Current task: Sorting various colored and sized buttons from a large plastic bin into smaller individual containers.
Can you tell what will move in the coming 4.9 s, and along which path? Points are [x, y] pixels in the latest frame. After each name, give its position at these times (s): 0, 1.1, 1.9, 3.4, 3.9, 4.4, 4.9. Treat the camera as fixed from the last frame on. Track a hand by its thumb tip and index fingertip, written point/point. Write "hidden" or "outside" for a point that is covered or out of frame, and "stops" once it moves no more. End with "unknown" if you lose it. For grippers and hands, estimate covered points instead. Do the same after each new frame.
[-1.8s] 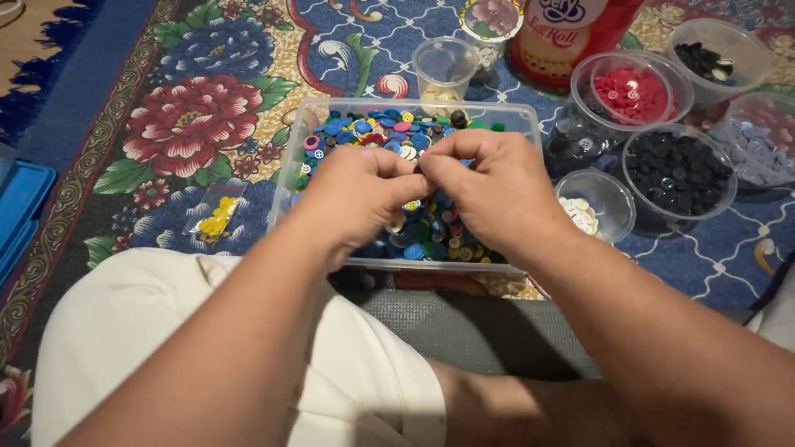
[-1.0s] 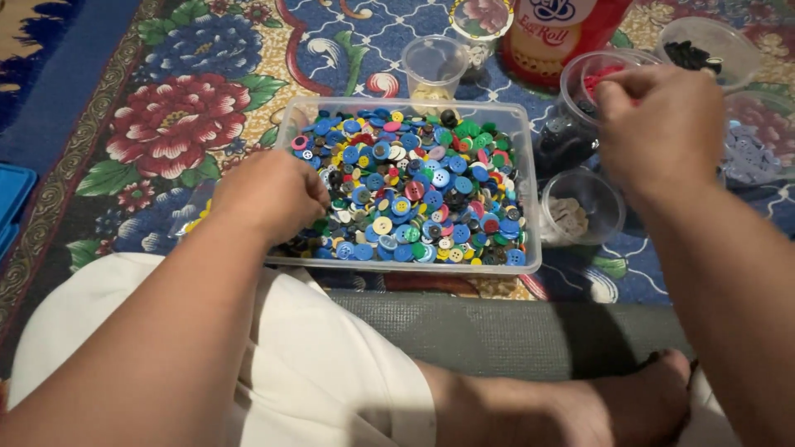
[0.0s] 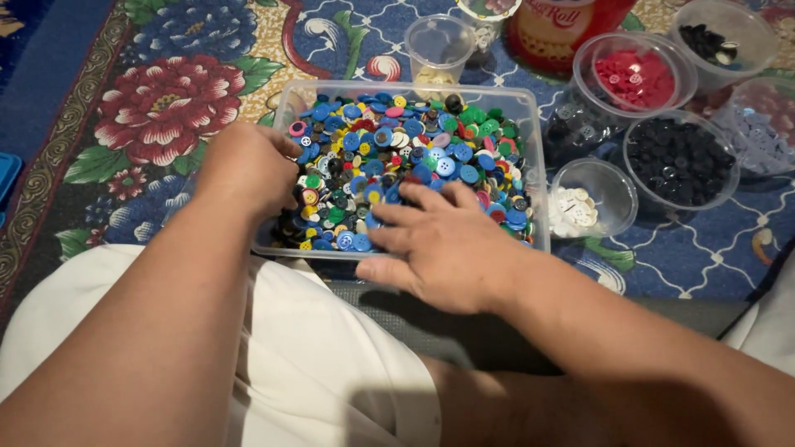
left hand: [281, 185]/[298, 163] [333, 203]/[335, 191] [391, 196]/[410, 179] [418, 183]/[424, 188] [387, 189]/[392, 193] [381, 179]/[385, 194] [348, 180]/[342, 143]
right hand: [367, 274]/[376, 239] [443, 220]/[431, 198] [417, 241]/[449, 193] [434, 201]/[433, 195] [448, 206]/[434, 202] [458, 191]/[438, 187] [652, 78]/[626, 40]

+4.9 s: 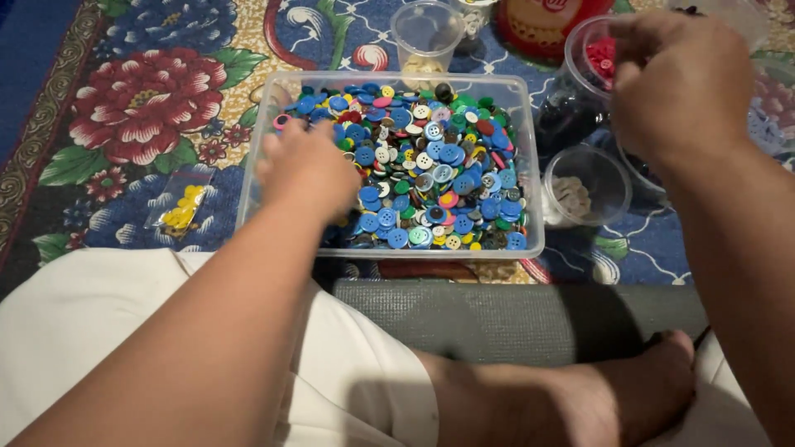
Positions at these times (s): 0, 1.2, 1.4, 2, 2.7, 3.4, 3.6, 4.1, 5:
left hand: [334, 176]/[327, 138] [367, 172]/[356, 154] [411, 189]/[394, 159] [357, 164]/[286, 179] [440, 166]/[387, 142] [390, 133]/[322, 157] [419, 128]/[344, 142] [338, 153]/[352, 151] [294, 154]/[297, 156]
right hand: [640, 68]/[614, 30] [426, 221]/[420, 208] [422, 217]/[429, 220] [420, 215]/[419, 214] [428, 219]/[437, 220] [421, 214]/[420, 214] [420, 216]/[421, 214] [419, 217]/[420, 217] [421, 214]/[418, 210]

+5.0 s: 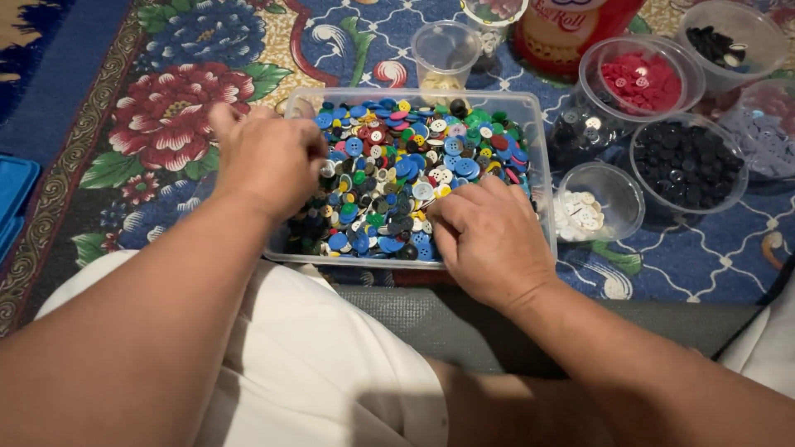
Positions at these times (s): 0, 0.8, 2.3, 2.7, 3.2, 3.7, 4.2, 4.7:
small black button: hidden hidden hidden hidden [448, 171] [627, 45] hidden hidden
left hand: [315, 161]/[317, 163] [330, 181]/[338, 170] [418, 141]/[414, 137] [405, 148]/[405, 156] [435, 175]/[444, 181] [303, 166]/[309, 178] [374, 174]/[369, 167] [385, 140]/[392, 148]
right hand: [436, 220]/[432, 217] [486, 185]/[469, 172] [450, 174]/[448, 174] [462, 174]/[454, 177] [462, 185]/[451, 176] [652, 49]/[653, 45] [612, 63]/[604, 54] [453, 149]/[445, 142]

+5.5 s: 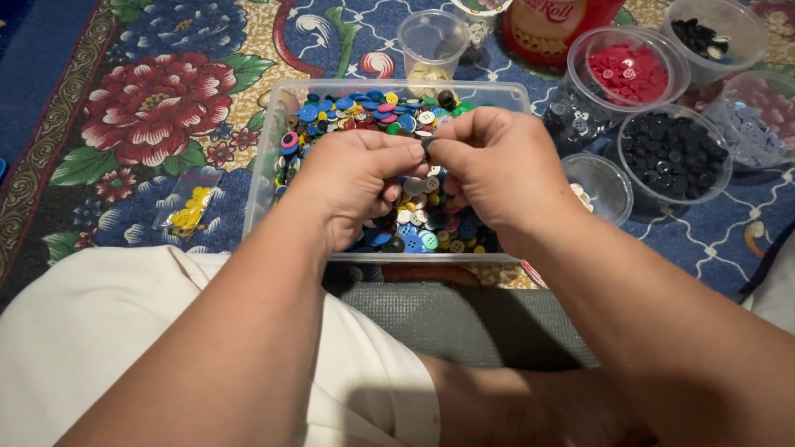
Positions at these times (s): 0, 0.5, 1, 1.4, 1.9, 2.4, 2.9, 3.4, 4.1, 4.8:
round black button: [427, 147] [445, 146] [637, 50] [645, 47] hidden hidden hidden hidden hidden hidden
left hand: [415, 155]/[423, 152] [409, 137]/[412, 160] [326, 153]/[334, 149] [346, 165]/[346, 170] [361, 163]/[370, 160] [353, 174]/[351, 164] [398, 167]/[406, 166] [369, 169]/[377, 165] [423, 143]/[415, 151] [286, 159]/[283, 159]
right hand: [438, 151]/[437, 149] [452, 154]/[443, 151] [652, 49]/[655, 31] [663, 42]/[667, 49] [520, 91]/[507, 73] [459, 154]/[453, 141] [422, 188]/[420, 170] [449, 176]/[443, 179] [447, 150]/[426, 142] [655, 44]/[656, 37]

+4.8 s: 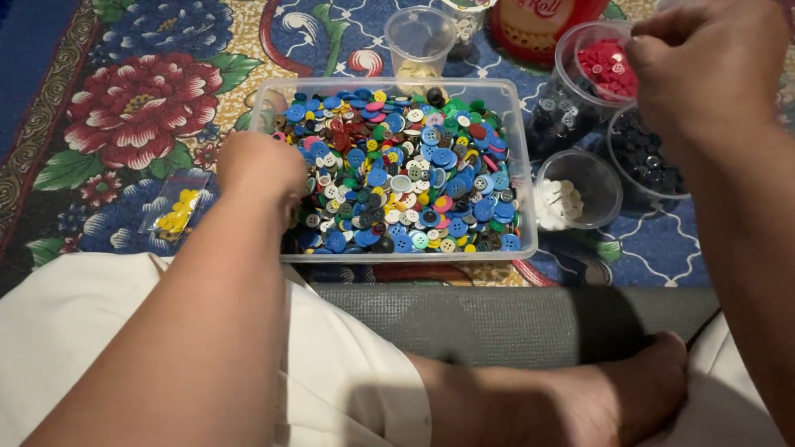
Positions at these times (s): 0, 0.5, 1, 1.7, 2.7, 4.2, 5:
left hand: [278, 162]/[276, 162] [334, 191]/[335, 182] [286, 166]/[293, 165] [338, 179]/[317, 183] [398, 143]/[407, 149] [328, 197]/[343, 188] [386, 163]/[387, 173]
right hand: [646, 43]/[647, 36] [575, 69]/[566, 48] [427, 223]/[420, 214] [431, 221]/[428, 218] [423, 159]/[413, 148] [612, 76]/[625, 63] [415, 182]/[414, 151]

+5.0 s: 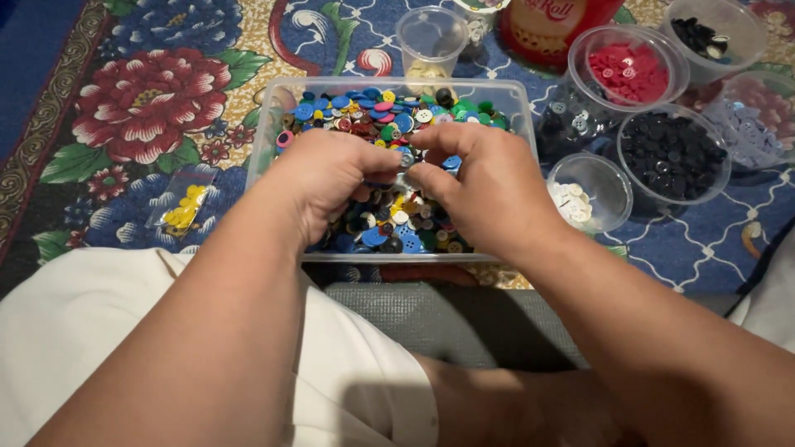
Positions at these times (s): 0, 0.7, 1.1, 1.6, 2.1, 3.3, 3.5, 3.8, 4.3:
small black button: hidden hidden hidden [423, 143] [613, 59] hidden hidden hidden hidden
left hand: [393, 160]/[393, 170] [364, 139]/[365, 133] [393, 150]/[389, 159] [414, 145]/[420, 159] [302, 152]/[320, 147] [341, 148]/[306, 120] [329, 155]/[313, 125] [406, 157]/[390, 128] [337, 137]/[339, 118]
right hand: [421, 180]/[421, 148] [627, 60]/[640, 47] [526, 102]/[523, 90] [437, 152]/[437, 148] [646, 54]/[645, 58] [441, 199]/[431, 193] [440, 201]/[432, 195] [443, 198]/[434, 190] [449, 201]/[440, 196]

